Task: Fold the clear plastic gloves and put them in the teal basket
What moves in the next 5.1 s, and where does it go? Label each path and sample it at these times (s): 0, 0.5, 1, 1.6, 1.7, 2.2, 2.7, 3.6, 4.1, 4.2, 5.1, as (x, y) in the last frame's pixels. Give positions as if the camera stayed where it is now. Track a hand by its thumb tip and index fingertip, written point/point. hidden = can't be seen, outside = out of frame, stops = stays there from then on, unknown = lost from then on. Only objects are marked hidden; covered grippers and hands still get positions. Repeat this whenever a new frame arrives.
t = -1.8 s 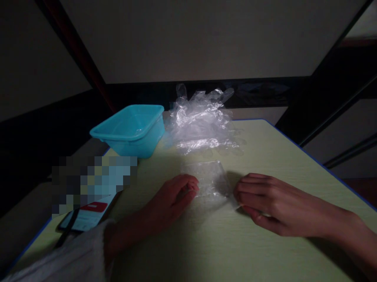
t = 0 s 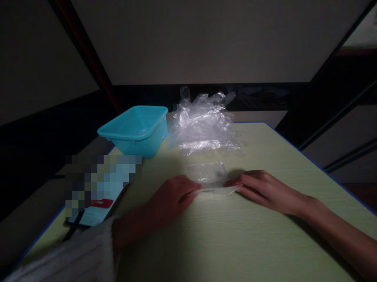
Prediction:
clear plastic glove: (211, 180) (210, 175) (207, 173) (207, 176) (207, 177) (210, 179) (205, 180) (201, 197) (202, 218) stops
left hand: (197, 191)/(203, 192) (194, 179)/(195, 186) (188, 173)/(188, 166) (187, 182)/(186, 166) (187, 186)/(186, 166) (186, 179)/(191, 173) (182, 177)/(189, 176) (182, 173)/(186, 173) (189, 183)/(197, 182) (189, 184)/(198, 182) (188, 186)/(198, 179)
right hand: (235, 189)/(232, 193) (226, 171)/(230, 177) (223, 168)/(226, 165) (226, 167)/(228, 161) (226, 166)/(228, 160) (227, 166)/(227, 159) (215, 181)/(215, 165) (216, 227)/(204, 180) (224, 223)/(203, 191) (224, 225)/(202, 196) (221, 218)/(202, 192)

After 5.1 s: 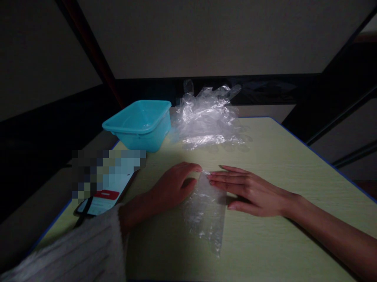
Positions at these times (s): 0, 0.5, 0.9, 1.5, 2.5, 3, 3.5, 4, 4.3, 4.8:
clear plastic glove: (206, 211) (205, 210) (207, 212) (208, 211) (208, 205) (207, 208) (212, 207) (227, 208) stops
left hand: (193, 180)/(202, 173) (193, 179)/(202, 171) (205, 195)/(211, 179) (203, 199)/(208, 180) (206, 202)/(209, 179) (199, 186)/(207, 171) (199, 186)/(207, 175) (199, 185)/(207, 180) (200, 186)/(205, 186) (200, 184)/(205, 186)
right hand: (226, 211)/(207, 186) (225, 213)/(206, 185) (225, 213)/(206, 185) (234, 217)/(211, 190) (248, 269)/(211, 236) (233, 186)/(221, 180) (233, 177)/(219, 171) (232, 178)/(217, 168) (231, 174)/(219, 168) (221, 169)/(223, 170)

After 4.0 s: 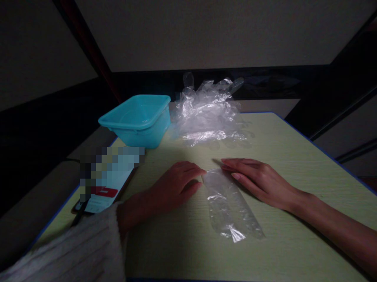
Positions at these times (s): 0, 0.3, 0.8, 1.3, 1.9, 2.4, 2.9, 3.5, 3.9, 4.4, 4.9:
clear plastic glove: (229, 204) (230, 204) (229, 202) (228, 201) (227, 195) (220, 182) (218, 174) (218, 179) (224, 194) (225, 195) (230, 197)
left hand: (200, 181)/(208, 176) (201, 182)/(206, 183) (201, 180)/(205, 182) (199, 177)/(204, 181) (209, 174)/(202, 155) (205, 170)/(200, 153) (209, 179)/(204, 150) (200, 179)/(207, 155) (201, 180)/(217, 172) (199, 186)/(214, 198) (225, 222)/(233, 196)
right hand: (233, 174)/(218, 164) (232, 171)/(221, 164) (222, 165)/(224, 167) (222, 164)/(225, 167) (221, 166)/(231, 161) (221, 170)/(228, 155) (226, 175)/(224, 153) (227, 177)/(223, 157) (228, 178)/(230, 183) (235, 179)/(234, 193) (234, 174)/(233, 176)

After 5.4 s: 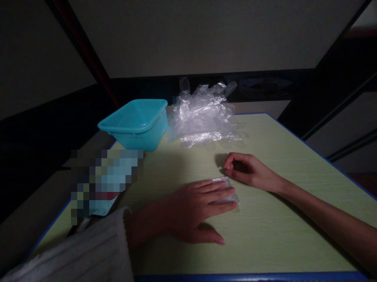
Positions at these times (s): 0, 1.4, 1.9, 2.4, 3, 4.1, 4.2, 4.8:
clear plastic glove: (228, 193) (229, 194) (229, 195) (229, 194) (227, 195) (220, 190) (218, 189) (221, 197)
left hand: (231, 250)/(238, 205) (229, 248)/(237, 200) (228, 250)/(240, 204) (229, 251)/(238, 199) (227, 254)/(238, 207) (210, 189)/(212, 167) (210, 188)/(212, 166) (217, 185)/(210, 166)
right hand: (226, 173)/(228, 172) (228, 176)/(215, 164) (225, 175)/(216, 164) (227, 170)/(219, 166) (225, 176)/(229, 178) (220, 173)/(221, 165) (221, 169)/(224, 161) (221, 178)/(228, 175)

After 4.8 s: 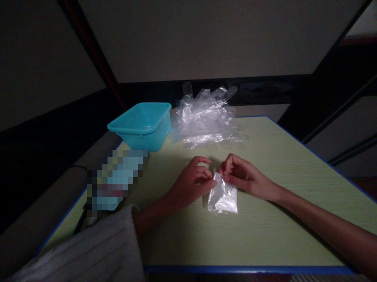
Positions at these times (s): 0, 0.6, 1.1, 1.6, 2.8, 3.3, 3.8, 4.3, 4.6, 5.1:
clear plastic glove: (222, 195) (219, 183) (216, 181) (215, 181) (216, 173) stops
left hand: (218, 184)/(211, 166) (210, 173)/(203, 158) (206, 170)/(198, 156) (206, 166)/(200, 159) (211, 177)/(211, 163) (207, 174)/(203, 149) (154, 138)/(140, 136) (143, 130)/(139, 130) (143, 132)/(136, 134) (138, 131)/(136, 135)
right hand: (221, 177)/(229, 174) (222, 174)/(230, 167) (219, 179)/(213, 173) (220, 184)/(209, 166) (220, 181)/(209, 159) (220, 179)/(211, 154) stops

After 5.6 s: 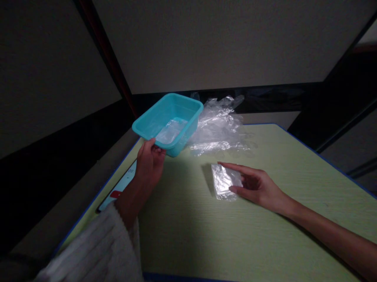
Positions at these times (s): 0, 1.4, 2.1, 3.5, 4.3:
clear plastic glove: (226, 181) (239, 138) (206, 151) hidden (206, 154)
teal plastic basket: (168, 124) (211, 145) (210, 145) (213, 146) (218, 149)
left hand: (155, 138)/(152, 141) (199, 164)/(195, 161) (200, 160)/(195, 162) (200, 162)/(195, 166) (202, 163)/(197, 165)
right hand: (229, 189)/(218, 165) (238, 136)/(235, 132) (211, 142)/(202, 134) unknown

